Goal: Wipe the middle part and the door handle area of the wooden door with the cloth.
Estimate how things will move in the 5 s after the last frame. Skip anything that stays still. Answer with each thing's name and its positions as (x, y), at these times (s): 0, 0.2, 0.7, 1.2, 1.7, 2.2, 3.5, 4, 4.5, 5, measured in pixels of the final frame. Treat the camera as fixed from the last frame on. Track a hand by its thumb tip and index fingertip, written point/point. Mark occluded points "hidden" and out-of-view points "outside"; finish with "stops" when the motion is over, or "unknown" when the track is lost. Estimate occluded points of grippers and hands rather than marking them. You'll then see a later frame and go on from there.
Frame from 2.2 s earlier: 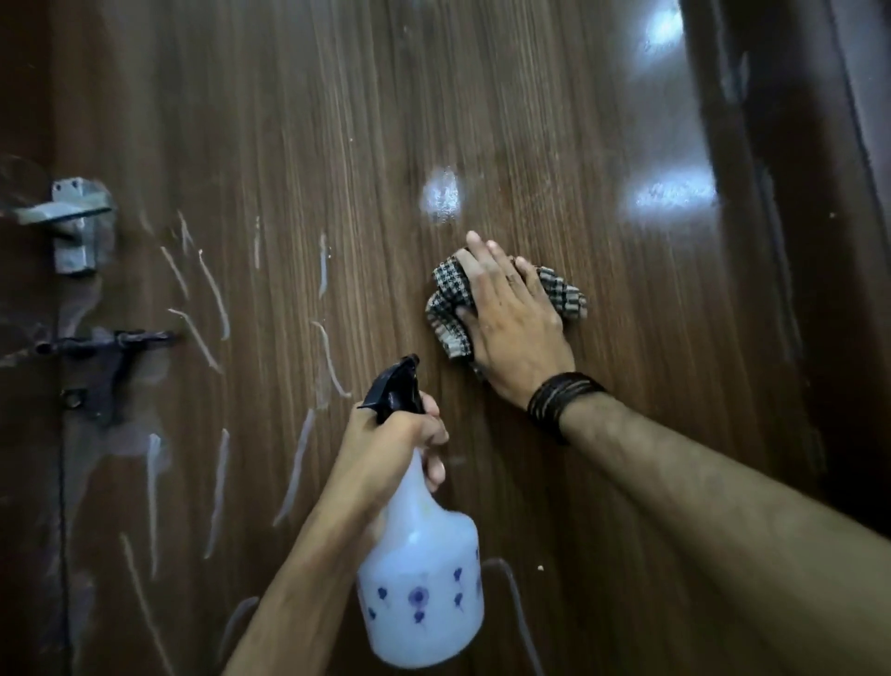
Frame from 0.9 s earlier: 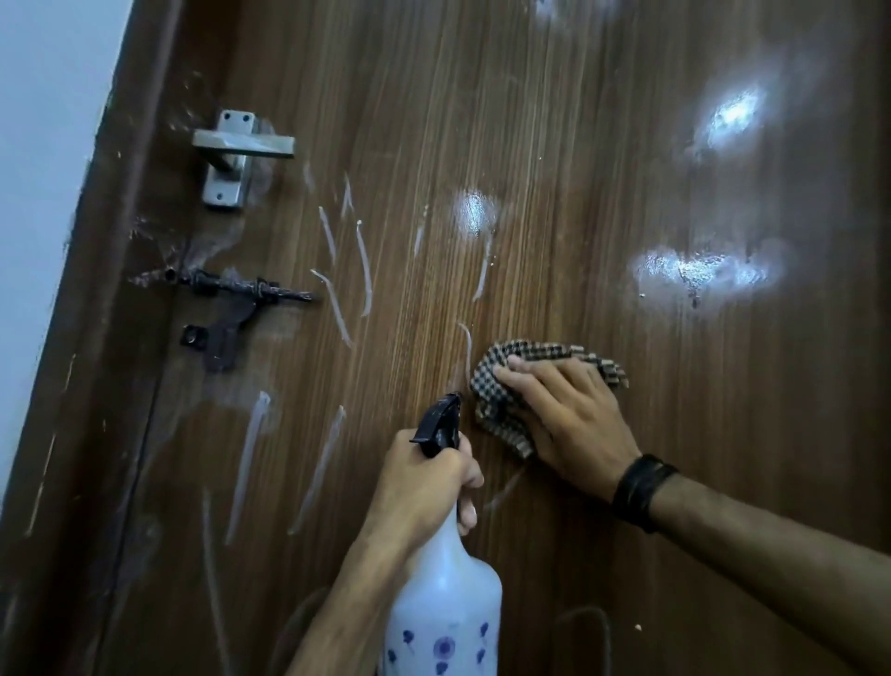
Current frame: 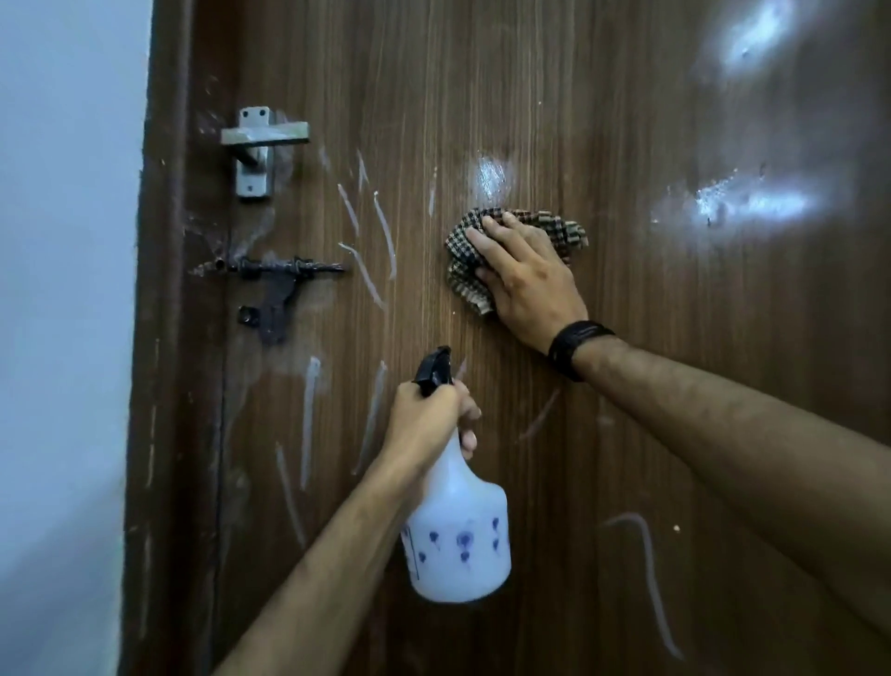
white spray bottle with black nozzle: (452, 502) (408, 553) (457, 613) (442, 620) (358, 548) (321, 539) (173, 639) (152, 664) (163, 660) (160, 626)
black and white checkered cloth: (501, 251) (527, 304) (627, 412) (587, 402) (516, 339) (451, 320) hidden hidden (292, 487) (274, 448)
left hand: (469, 415)/(470, 401) (450, 454)/(456, 439) (508, 495)/(514, 485) (521, 530)/(522, 521) (423, 461)/(423, 444) (380, 449)/(385, 430) (257, 537)/(262, 521) (237, 560)/(241, 537) (231, 560)/(236, 538) (207, 526)/(211, 508)
right hand: (488, 265)/(476, 231) (516, 318)/(503, 281) (616, 434)/(604, 383) (581, 430)/(561, 380) (499, 366)/(489, 315) (440, 346)/(426, 300) unknown

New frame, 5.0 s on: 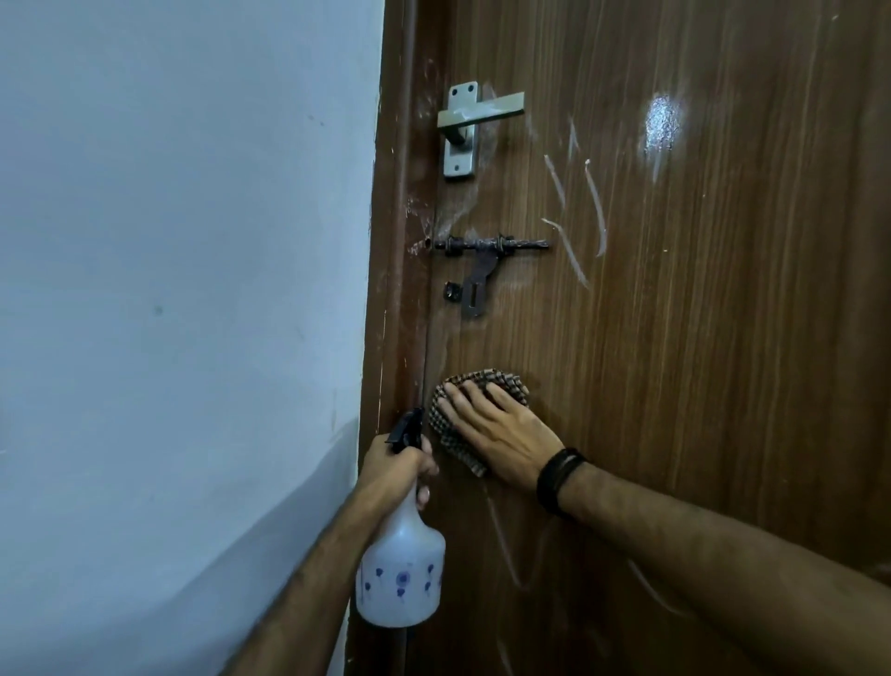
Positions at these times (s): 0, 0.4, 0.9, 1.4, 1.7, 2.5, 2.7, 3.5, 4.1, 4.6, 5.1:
white spray bottle with black nozzle: (402, 544) (414, 492) (392, 515) (377, 524) (369, 552) (470, 464) (504, 440) (581, 398) (570, 403) (608, 387) (593, 396)
black and white checkered cloth: (473, 411) (494, 362) (461, 359) (464, 330) (459, 414) (522, 334) (537, 291) (627, 224) (586, 178) (587, 159) (603, 213)
left hand: (428, 471)/(432, 456) (442, 413)/(443, 405) (418, 437)/(422, 432) (408, 448)/(414, 443) (408, 477)/(412, 469) (491, 383)/(495, 370) (523, 360)/(527, 347) (578, 319)/(578, 310) (574, 322)/(575, 310) (602, 292)/(602, 286) (593, 302)/(597, 295)
right hand: (480, 436)/(454, 396) (490, 388)/(474, 338) (453, 380)/(440, 340) (456, 339)/(444, 304) (452, 421)/(436, 398) (528, 365)/(499, 347) (540, 326)/(513, 304) (622, 249)/(596, 201) (577, 201)/(551, 161) (585, 181)/(552, 144) (604, 239)/(568, 203)

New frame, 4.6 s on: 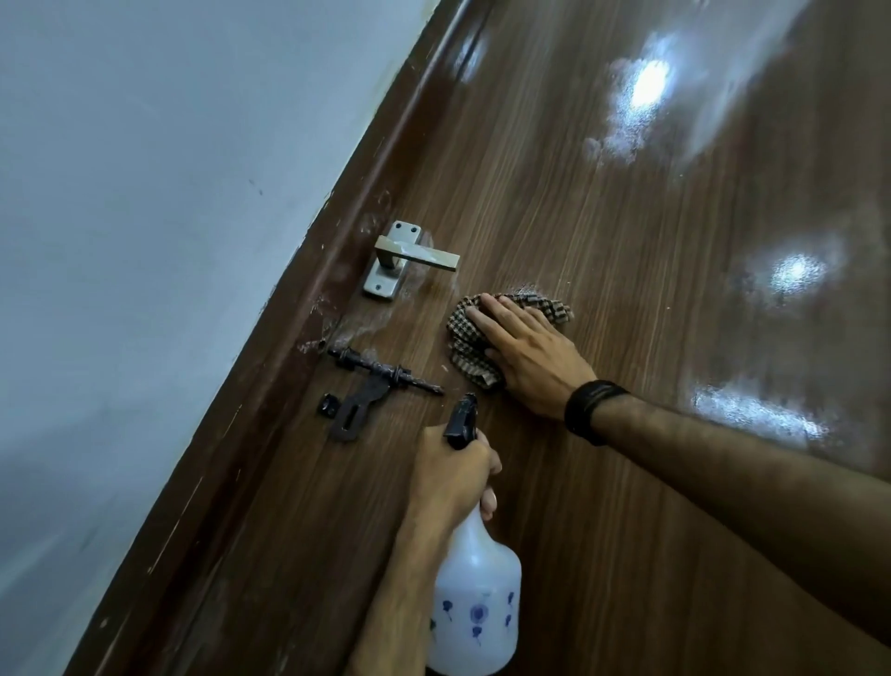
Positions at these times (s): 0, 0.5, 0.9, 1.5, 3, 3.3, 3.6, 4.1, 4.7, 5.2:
white spray bottle with black nozzle: (473, 573) (455, 579) (447, 612) outside outside outside outside outside outside outside
black and white checkered cloth: (498, 332) (502, 384) (542, 483) outside outside outside outside outside outside outside
left hand: (488, 462)/(491, 457) (477, 469)/(483, 464) (495, 515)/(501, 508) outside outside outside outside outside outside outside
right hand: (492, 349)/(473, 307) (497, 408)/(474, 362) (530, 520)/(513, 455) outside outside outside outside outside/(594, 665) outside outside

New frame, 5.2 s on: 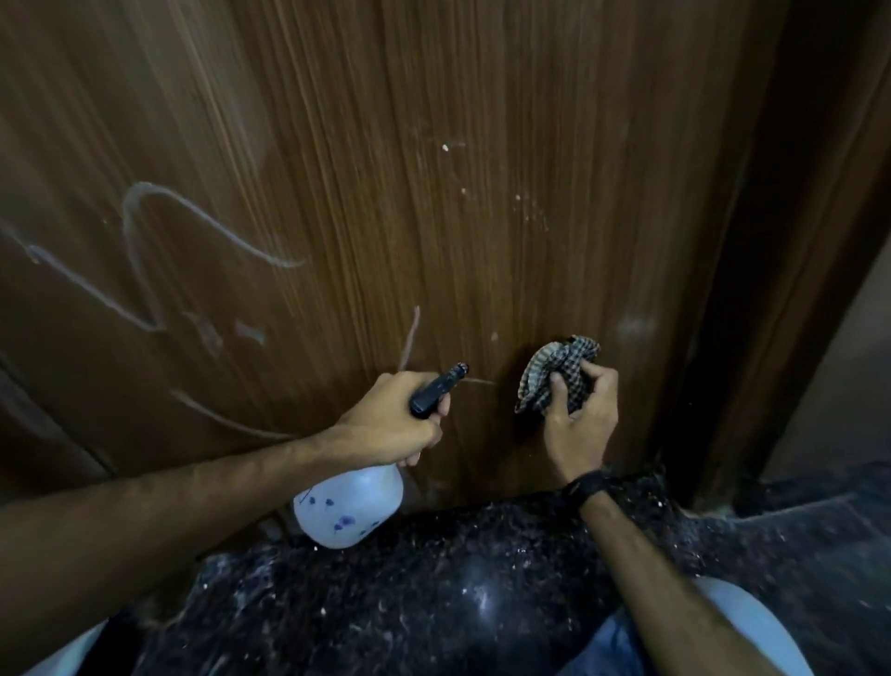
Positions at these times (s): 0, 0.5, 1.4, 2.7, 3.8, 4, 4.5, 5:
white spray bottle with black nozzle: (359, 488) (416, 511) (395, 512) (363, 527) (300, 596) (297, 599) (294, 613) (300, 630)
black and white checkered cloth: (555, 374) (522, 385) (465, 366) (414, 393) (391, 423) (415, 401) (404, 413) (402, 452)
left hand: (431, 422)/(440, 416) (461, 442)/(467, 433) (418, 436)/(424, 423) (380, 447)/(383, 432) (342, 514)/(350, 509) (346, 523)/(355, 515) (339, 538)/(348, 532) (349, 553)/(359, 550)
right hand: (561, 373)/(580, 367) (522, 389)/(537, 383) (470, 383)/(470, 365) (432, 408)/(416, 379) (413, 432)/(397, 416) (418, 418)/(419, 397) (415, 433)/(408, 411) (417, 466)/(412, 452)

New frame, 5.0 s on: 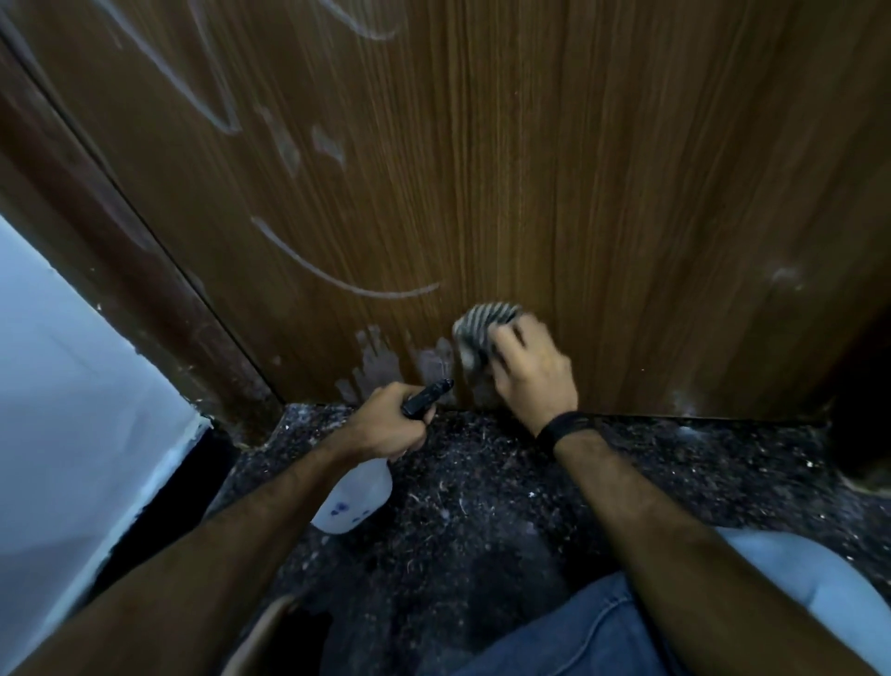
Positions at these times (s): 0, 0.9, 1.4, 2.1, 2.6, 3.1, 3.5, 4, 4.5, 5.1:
white spray bottle with black nozzle: (358, 484) (372, 483) (368, 498) (374, 495) (360, 502) (339, 503) (335, 500) (329, 502) (313, 508) (292, 520)
black and white checkered cloth: (487, 334) (512, 340) (460, 378) (490, 360) (446, 359) (421, 362) (415, 346) (407, 357) (404, 393) (372, 390)
left hand: (415, 426)/(425, 426) (424, 427)/(435, 425) (422, 447)/(435, 445) (419, 435)/(431, 431) (407, 427)/(409, 437) (377, 430)/(386, 428) (372, 430)/(376, 430) (362, 427)/(367, 430) (344, 421)/(350, 426) (325, 430)/(332, 440)
right hand: (503, 354)/(500, 335) (529, 369)/(528, 347) (484, 401)/(467, 380) (508, 387)/(501, 367) (465, 375)/(458, 361) (436, 377)/(421, 357) (433, 366)/(418, 346) (426, 373)/(410, 356) (424, 422)/(400, 399) (397, 416)/(373, 394)

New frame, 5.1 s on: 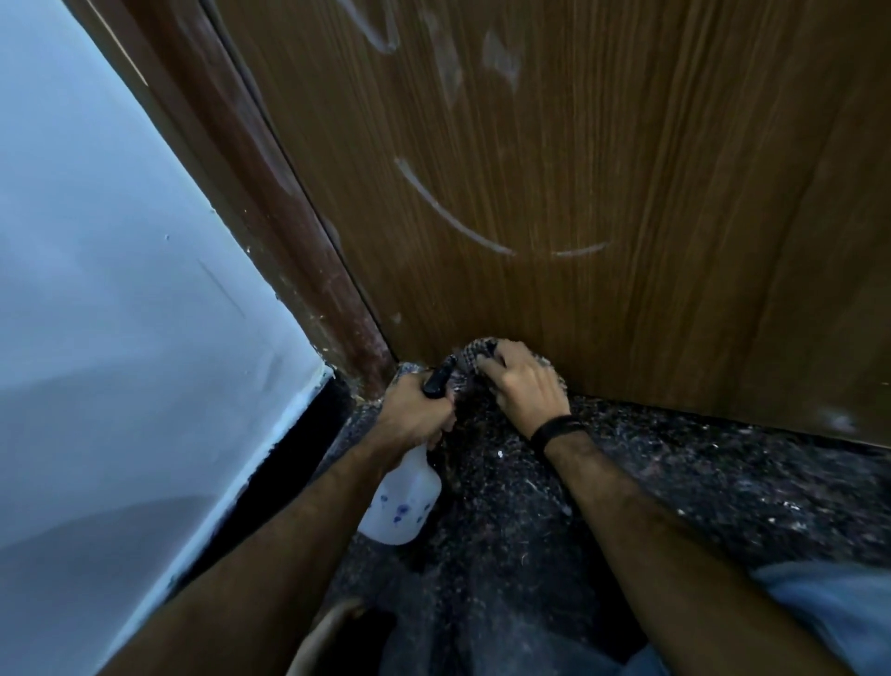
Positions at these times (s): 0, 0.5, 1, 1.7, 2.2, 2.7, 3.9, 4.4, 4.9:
white spray bottle with black nozzle: (405, 488) (383, 471) (370, 449) (363, 440) (449, 432) (463, 421) (423, 378) (393, 357) (398, 337)
black and white checkered cloth: (490, 362) (474, 375) (435, 353) (410, 328) (561, 313) (593, 245) (505, 230) (474, 214) (447, 40)
left hand: (443, 400)/(450, 412) (414, 388)/(424, 400) (377, 374)/(385, 370) (361, 365)/(369, 355) (482, 357)/(494, 344) (508, 334)/(517, 326) (414, 265)/(428, 267) (378, 250)/(384, 240) (399, 224)/(400, 195)
right hand: (514, 394)/(491, 366) (489, 398)/(467, 378) (432, 368)/(424, 364) (402, 344)/(388, 329) (580, 338)/(560, 307) (606, 270)/(592, 235) (514, 280)/(475, 248) (475, 260)/(439, 232) (459, 82)/(422, 41)

